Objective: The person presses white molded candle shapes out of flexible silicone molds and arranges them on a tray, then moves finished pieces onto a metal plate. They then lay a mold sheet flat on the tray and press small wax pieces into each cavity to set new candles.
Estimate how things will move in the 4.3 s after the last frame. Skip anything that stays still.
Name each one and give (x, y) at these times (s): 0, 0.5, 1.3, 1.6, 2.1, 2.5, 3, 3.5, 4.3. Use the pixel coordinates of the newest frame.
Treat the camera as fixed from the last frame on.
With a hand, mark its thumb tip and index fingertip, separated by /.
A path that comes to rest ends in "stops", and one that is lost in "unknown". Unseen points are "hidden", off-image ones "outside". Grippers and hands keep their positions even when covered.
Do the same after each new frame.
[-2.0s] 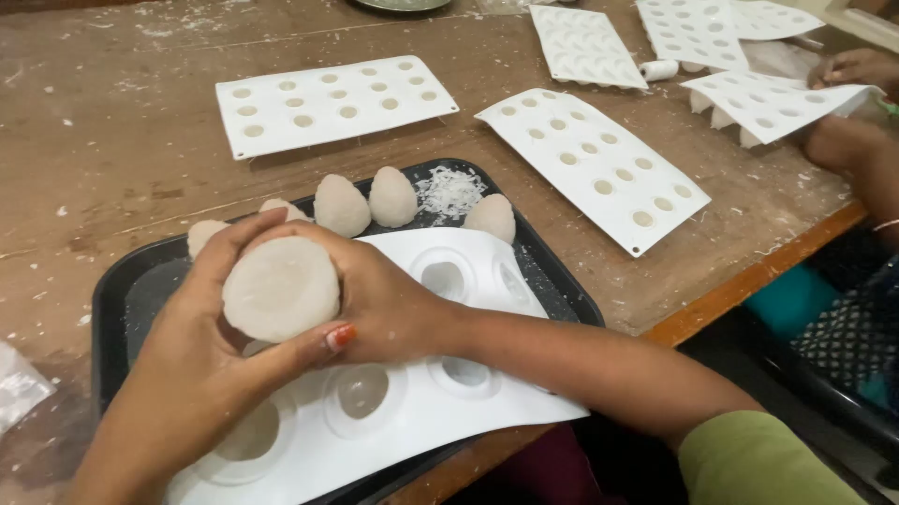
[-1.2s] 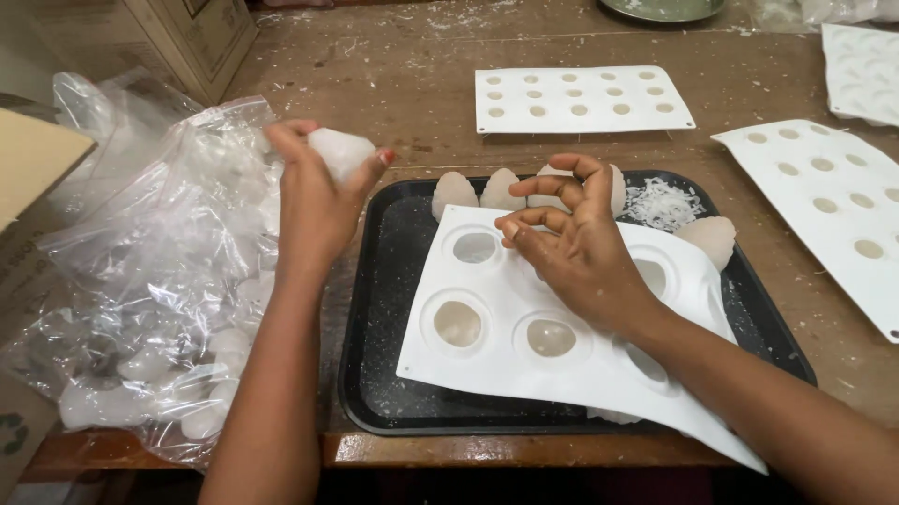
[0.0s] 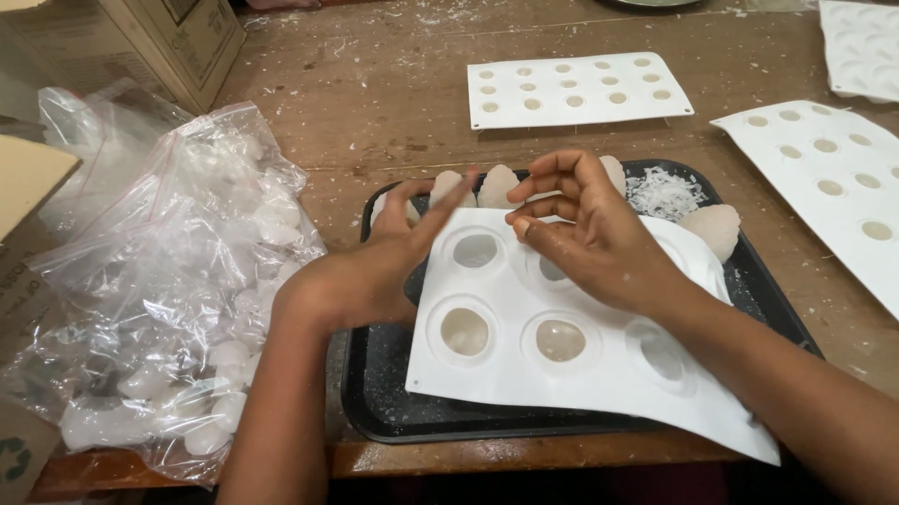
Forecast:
white pinecone candle: (464, 331) (494, 353) (595, 353) (620, 375) (635, 418) (629, 387) (665, 367) (679, 326) (650, 357)
white pinecone candle: (559, 339) (584, 358) hidden hidden hidden hidden hidden hidden hidden
white silicone pinecone mold with large cavities: (576, 311) (601, 332) (623, 333) (642, 335) (683, 334) (680, 316) (713, 309) (724, 302) (700, 311)
left hand: (402, 323)/(470, 180) (453, 314)/(477, 296) (541, 357)/(549, 272) (554, 382)/(587, 301) (556, 429)/(596, 338) (566, 410)/(592, 324) (601, 375)/(606, 295) (612, 342)/(604, 291) (610, 418)/(616, 267)
right hand: (520, 228)/(531, 172) (563, 267)/(552, 239) (616, 383)/(581, 285) (633, 382)/(605, 299) (640, 433)/(606, 353) (622, 407)/(613, 327) (643, 366)/(669, 323) (655, 338)/(690, 325) (575, 396)/(691, 319)

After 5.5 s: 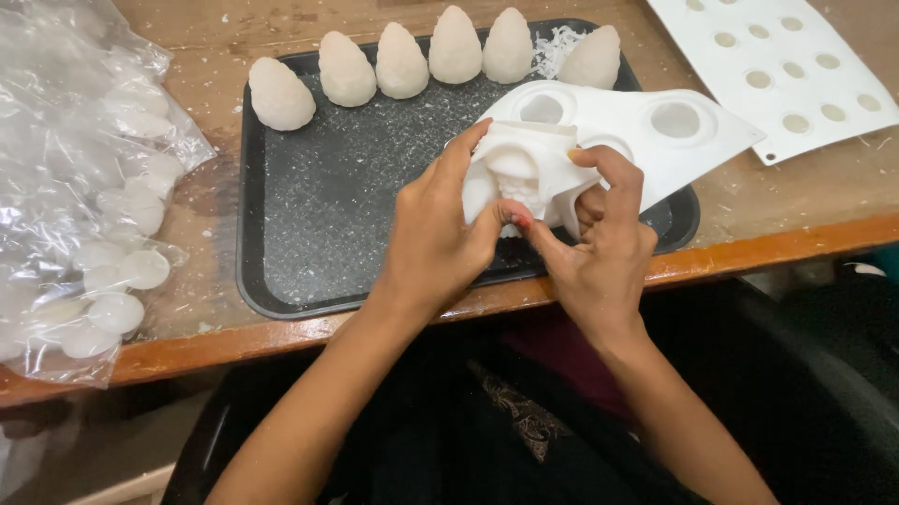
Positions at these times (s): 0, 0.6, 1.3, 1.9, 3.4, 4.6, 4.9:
white pinecone candle: (531, 147) (545, 143) (519, 164) (562, 157) (343, 103) (385, 82) (393, 94)
white silicone pinecone mold with large cavities: (590, 147) (591, 151) (600, 149) (597, 151) (534, 201) (536, 192) (536, 192)
left hand: (508, 200)/(484, 117) (510, 192)/(497, 149) (532, 239)/(487, 154) (534, 246)/(507, 161) (431, 283)/(439, 253) (429, 166)/outside (425, 159)/outside
right hand: (518, 206)/(588, 150) (530, 205)/(583, 165) (585, 249)/(575, 164) (521, 182)/(554, 123) (361, 159)/(320, 64) (381, 102)/(363, 48) (381, 131)/(365, 56)

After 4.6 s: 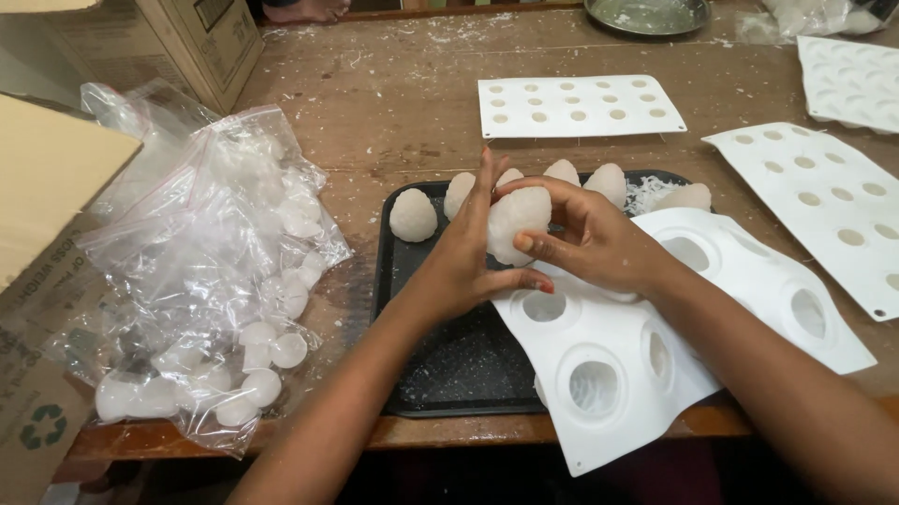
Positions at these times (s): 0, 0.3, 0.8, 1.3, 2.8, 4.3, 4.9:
white pinecone candle: (518, 224) (522, 233) (525, 233) (508, 211) (502, 232) (515, 262) (515, 267)
left hand: (547, 292)/(487, 148) (543, 284)/(515, 164) (544, 281)/(521, 168) (540, 253)/(497, 157) (536, 275)/(518, 188) (546, 292)/(567, 226) (547, 290)/(570, 229)
right hand: (518, 242)/(500, 197) (511, 262)/(501, 203) (511, 253)/(503, 209) (512, 246)/(505, 182) (499, 273)/(495, 226) (498, 313)/(495, 241) (513, 303)/(532, 278)

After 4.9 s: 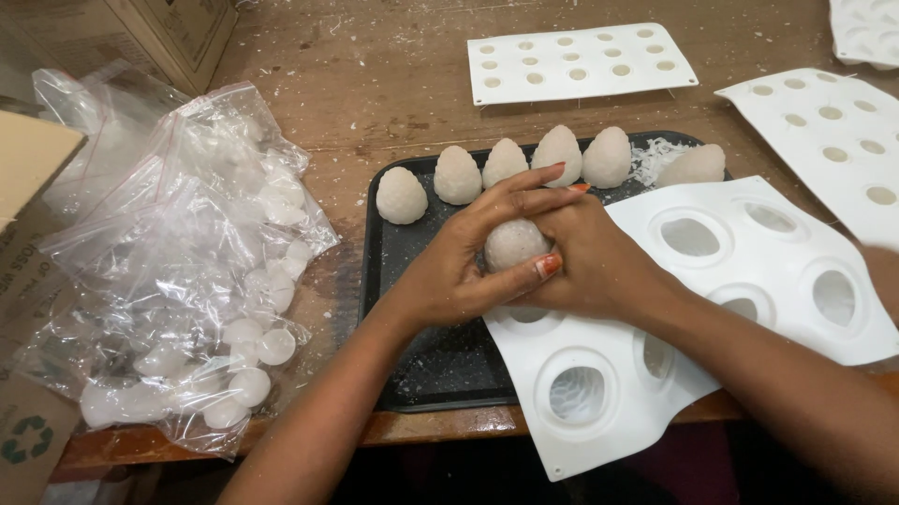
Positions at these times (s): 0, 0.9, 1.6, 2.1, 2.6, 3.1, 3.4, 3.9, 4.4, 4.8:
white pinecone candle: (515, 247) (534, 224) (534, 237) (530, 245) (513, 231) (506, 214) (501, 207) (453, 198) (463, 219) (457, 226)
left hand: (551, 273)/(576, 202) (557, 261)/(510, 132) (528, 247)/(499, 146) (524, 249)/(516, 165) (523, 224)/(531, 194) (514, 196)/(526, 189) (506, 183)/(515, 188) (472, 171)/(467, 180) (499, 225)/(452, 200) (472, 201)/(442, 202)
right hand: (516, 284)/(536, 257) (494, 251)/(512, 198) (486, 270)/(490, 209) (494, 279)/(503, 236) (485, 279)/(486, 201) (495, 255)/(491, 180) (492, 254)/(498, 157) (499, 242)/(530, 133) (503, 240)/(534, 137) (503, 241)/(531, 142)

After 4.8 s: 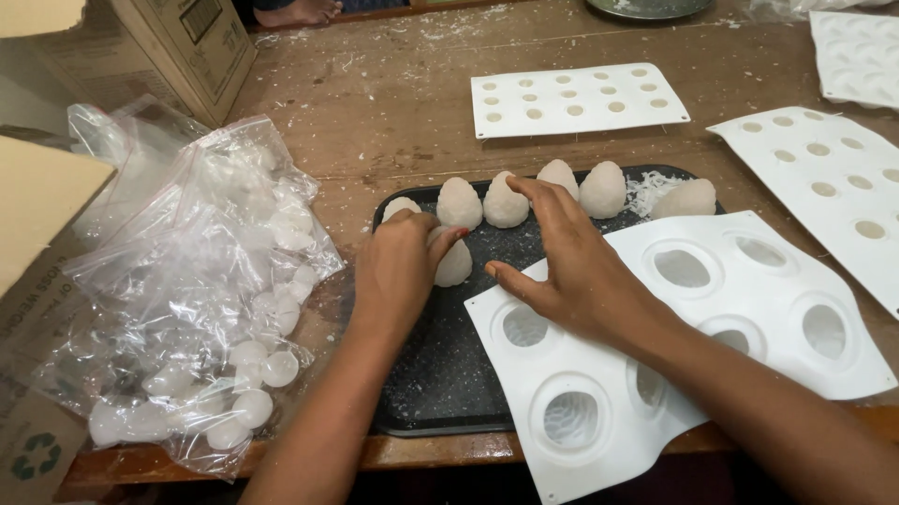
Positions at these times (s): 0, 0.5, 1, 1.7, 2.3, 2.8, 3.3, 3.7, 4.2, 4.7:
white pinecone candle: (649, 384) (649, 384) (649, 384) (579, 294) (574, 289) (573, 294) (582, 276) (583, 268) stops
white silicone pinecone mold with large cavities: (669, 342) (669, 342) (669, 342) (666, 283) (610, 258) (617, 260) (621, 257) stops
left hand: (464, 233)/(436, 233) (452, 268)/(419, 205) (540, 389)/(525, 343) (517, 355)/(549, 278) (556, 298)/(554, 244) (547, 303)/(556, 244) (542, 278)/(550, 226) (550, 261)/(553, 218) (560, 263)/(569, 207) (565, 297)/(568, 214)
right hand: (491, 272)/(516, 179) (492, 266)/(514, 180) (626, 338)/(602, 283) (649, 333)/(606, 297) (592, 313)/(566, 253) (602, 303)/(603, 250) (619, 281)/(628, 234) (620, 276)/(631, 234) (624, 270)/(636, 235) (618, 267)/(641, 228)

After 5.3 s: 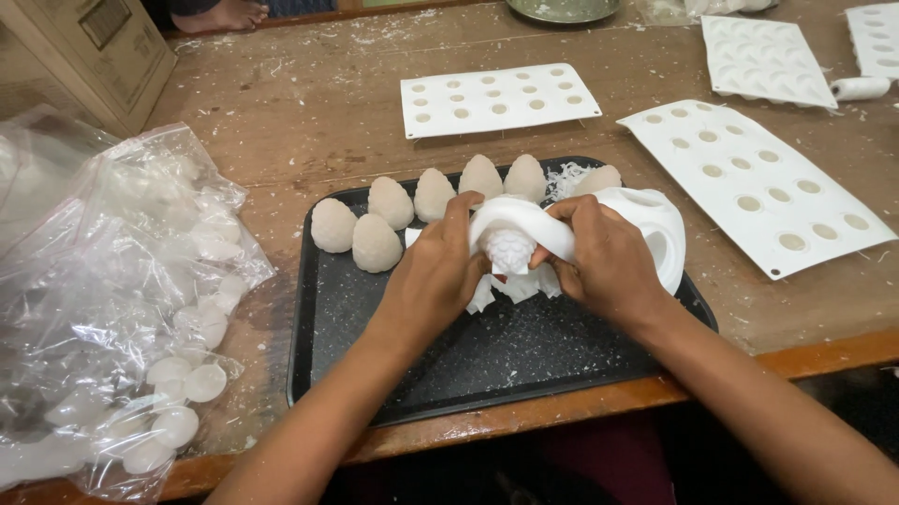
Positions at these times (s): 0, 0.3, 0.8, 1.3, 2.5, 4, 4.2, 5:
white pinecone candle: (508, 244) (506, 244) (507, 238) (511, 226) (517, 213) (543, 190) (550, 184) (329, 241)
white silicone pinecone mold with large cavities: (551, 238) (549, 239) (548, 245) (546, 244) (548, 238) (530, 260) (531, 262) (535, 253)
left hand: (490, 257)/(478, 198) (475, 251)/(475, 193) (459, 255)/(464, 178) (505, 302)/(480, 177) (497, 266)/(474, 176) (511, 294)/(496, 192) (506, 316)/(511, 259) (525, 307)/(534, 290)
right hand: (554, 250)/(560, 213) (552, 252)/(557, 222) (529, 255)/(551, 241) (542, 265)/(557, 213) (515, 287)/(553, 220) (541, 188)/(534, 173) (551, 171)/(530, 174) (337, 266)/(309, 199)

